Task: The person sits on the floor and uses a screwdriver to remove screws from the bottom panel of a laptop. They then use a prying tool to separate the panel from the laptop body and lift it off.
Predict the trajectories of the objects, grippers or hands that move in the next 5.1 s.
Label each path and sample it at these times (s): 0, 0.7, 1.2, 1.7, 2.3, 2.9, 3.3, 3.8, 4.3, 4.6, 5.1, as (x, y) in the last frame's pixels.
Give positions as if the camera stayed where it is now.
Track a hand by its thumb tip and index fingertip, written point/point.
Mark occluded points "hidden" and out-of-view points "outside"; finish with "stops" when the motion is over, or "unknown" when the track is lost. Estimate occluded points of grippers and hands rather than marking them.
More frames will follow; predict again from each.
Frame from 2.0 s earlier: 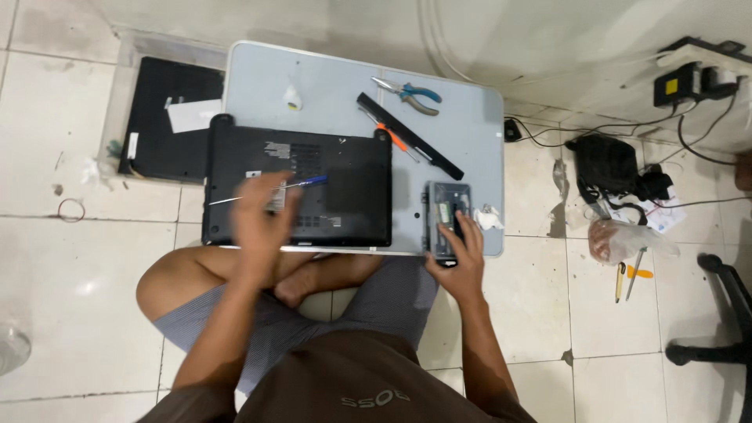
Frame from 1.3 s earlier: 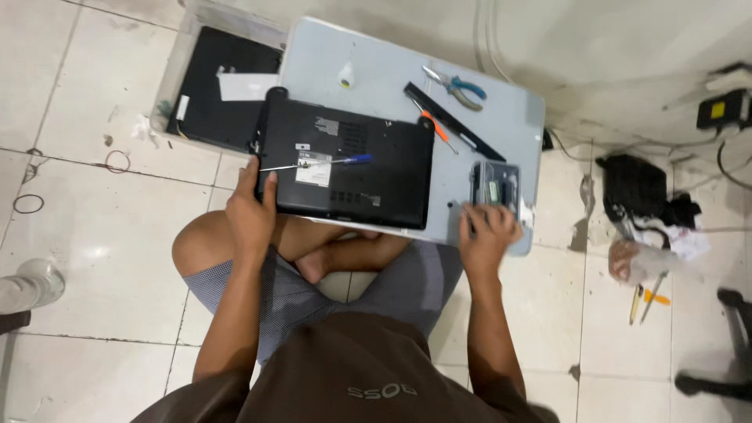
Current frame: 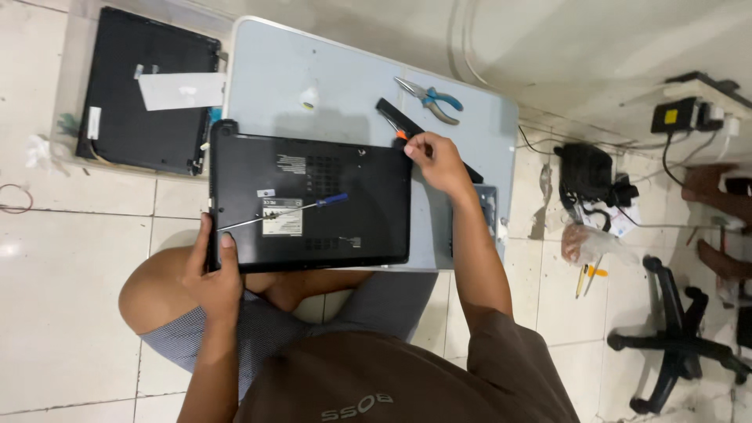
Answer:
blue-handled screwdriver: (286, 213) (286, 213) (286, 213) (323, 228) (376, 281) (376, 232) (370, 227) (369, 235) (405, 229) (416, 176) (415, 167)
left hand: (224, 236)/(202, 217) (225, 238)/(205, 220) (235, 235)/(217, 221) (273, 250)/(266, 249) (342, 297)/(350, 293) (295, 231)/(303, 233) (286, 221)/(298, 223) (282, 231)/(293, 231) (328, 222)/(328, 219) (364, 185)/(370, 175) (353, 189)/(377, 173)
right hand: (407, 149)/(409, 148) (403, 153)/(407, 146) (406, 152)/(409, 152) (358, 224)/(357, 195) (398, 283)/(394, 270) (441, 239)/(430, 233) (435, 225)/(423, 223) (433, 235)/(421, 229) (467, 240)/(463, 229) (455, 184)/(456, 174) (426, 163)/(425, 153)

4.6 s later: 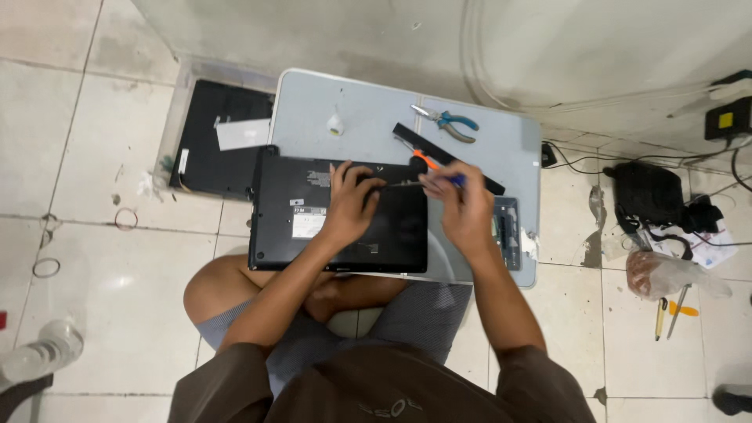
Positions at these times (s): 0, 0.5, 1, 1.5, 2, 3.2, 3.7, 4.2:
blue-handled screwdriver: (421, 182) (412, 169) (397, 155) (402, 159) (405, 164) (409, 168) hidden hidden
left hand: (376, 193)/(382, 185) (369, 199)/(390, 184) (399, 172)/(395, 168) (401, 169)/(405, 173) (416, 246)/(395, 204) (414, 238)/(396, 199) stops
right hand: (443, 179)/(444, 170) (416, 161)/(415, 153) (382, 159)/(418, 166) (405, 177)/(402, 148) (414, 166)/(419, 152) (411, 168)/(406, 153) (399, 174)/(420, 167) (402, 168)/(405, 149)

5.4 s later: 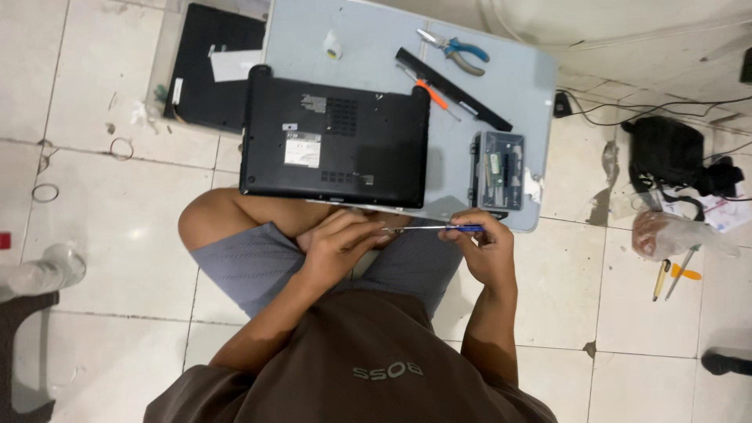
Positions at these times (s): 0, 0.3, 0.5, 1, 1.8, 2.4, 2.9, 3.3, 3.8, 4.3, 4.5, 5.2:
blue-handled screwdriver: (432, 228) (412, 232) (401, 233) (375, 237) (351, 234) (322, 221) (312, 207) (313, 207) (263, 174) (214, 168) (201, 176) hidden
left hand: (383, 237)/(385, 224) (368, 240)/(367, 232) (361, 242)/(360, 232) (322, 237)/(321, 234) (285, 242)/(263, 217) (265, 238)/(238, 207) (252, 231)/(224, 205) (253, 230)/(224, 205) (238, 198)/(219, 179) (244, 205)/(228, 186) (242, 204)/(227, 187) (228, 171)/(222, 170)
right hand: (447, 231)/(453, 222) (422, 234)/(427, 223) (412, 231)/(418, 222) (391, 233)/(393, 228) (373, 228)/(378, 225) (339, 213)/(340, 204) (328, 193)/(330, 190) (326, 194)/(327, 191) (262, 169)/(258, 167) (214, 164)/(210, 155) (205, 184)/(206, 178) (204, 162)/(219, 155)

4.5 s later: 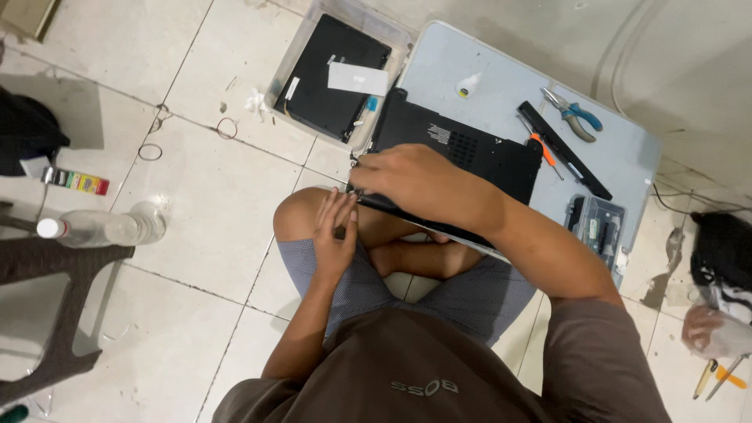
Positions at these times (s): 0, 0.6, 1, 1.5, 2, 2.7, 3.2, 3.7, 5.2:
blue-handled screwdriver: (356, 186) hidden hidden hidden hidden hidden hidden (459, 256) (509, 252)
left hand: (353, 213)/(347, 195) (359, 181)/(355, 179) (352, 182)/(357, 188) (361, 184)/(367, 186) (363, 183)/(362, 183) (373, 188)/(373, 186) (370, 185)/(367, 177) (434, 219)/(436, 205) (478, 250)/(479, 246)
right hand: (362, 194)/(361, 188) (349, 170)/(363, 167) (363, 170)/(372, 174) (365, 177)/(366, 171) (349, 183)/(376, 180) (353, 180)/(380, 182) (364, 182)/(368, 167) (504, 230)/(473, 213) (525, 257)/(532, 246)

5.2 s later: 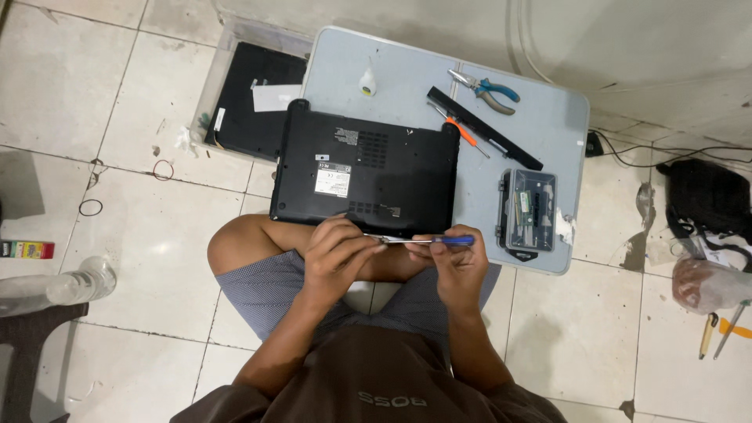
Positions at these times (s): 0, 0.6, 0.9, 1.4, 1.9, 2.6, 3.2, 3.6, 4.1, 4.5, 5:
blue-handled screwdriver: (417, 241) (419, 234) (418, 233) (409, 240) (407, 243) (438, 245) (447, 233) (425, 227) stops
left hand: (381, 244)/(378, 240) (365, 230)/(370, 228) (320, 211)/(327, 209) (320, 220)/(331, 216) (316, 223)/(328, 218) (359, 227)/(363, 222) (392, 257)/(403, 233) (397, 253)/(395, 232) (416, 229)/(419, 227) (416, 228)/(417, 225) (420, 233)/(420, 223)
right hand: (438, 243)/(448, 230) (442, 240)/(453, 226) (461, 242)/(474, 230) (449, 256)/(467, 253) (450, 261)/(465, 259) (473, 258)/(493, 249) (457, 236)/(467, 222) (427, 236)/(427, 218) (418, 237)/(403, 205) (420, 234)/(402, 207) (403, 241)/(421, 226)

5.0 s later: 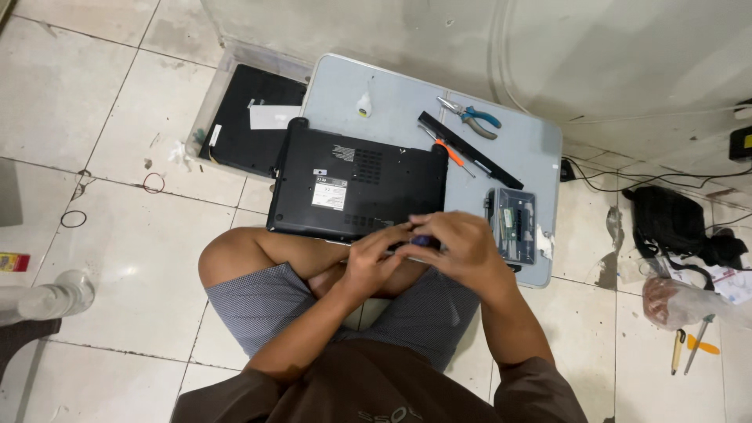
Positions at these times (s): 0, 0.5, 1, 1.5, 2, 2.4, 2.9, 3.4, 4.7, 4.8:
blue-handled screwdriver: (416, 241) (411, 234) (414, 233) (415, 230) (426, 241) (429, 235) (409, 231) (387, 227) (288, 54) (288, 55)
left hand: (413, 245)/(413, 236) (413, 248)/(406, 236) (405, 241)/(410, 236) (403, 250)/(399, 234) (403, 252)/(401, 243) (363, 233)/(369, 236) (320, 230)/(330, 226) (301, 232)/(311, 226) (282, 121)/(292, 108) (281, 120)/(292, 107)
right hand: (400, 250)/(417, 236) (389, 255)/(401, 214) (404, 246)/(393, 218) (402, 237)/(419, 223) (446, 238)/(439, 215) (475, 241)/(470, 231) (478, 241)/(478, 234) (450, 231)/(450, 224) (293, 38)/(294, 39) (294, 40)/(296, 40)

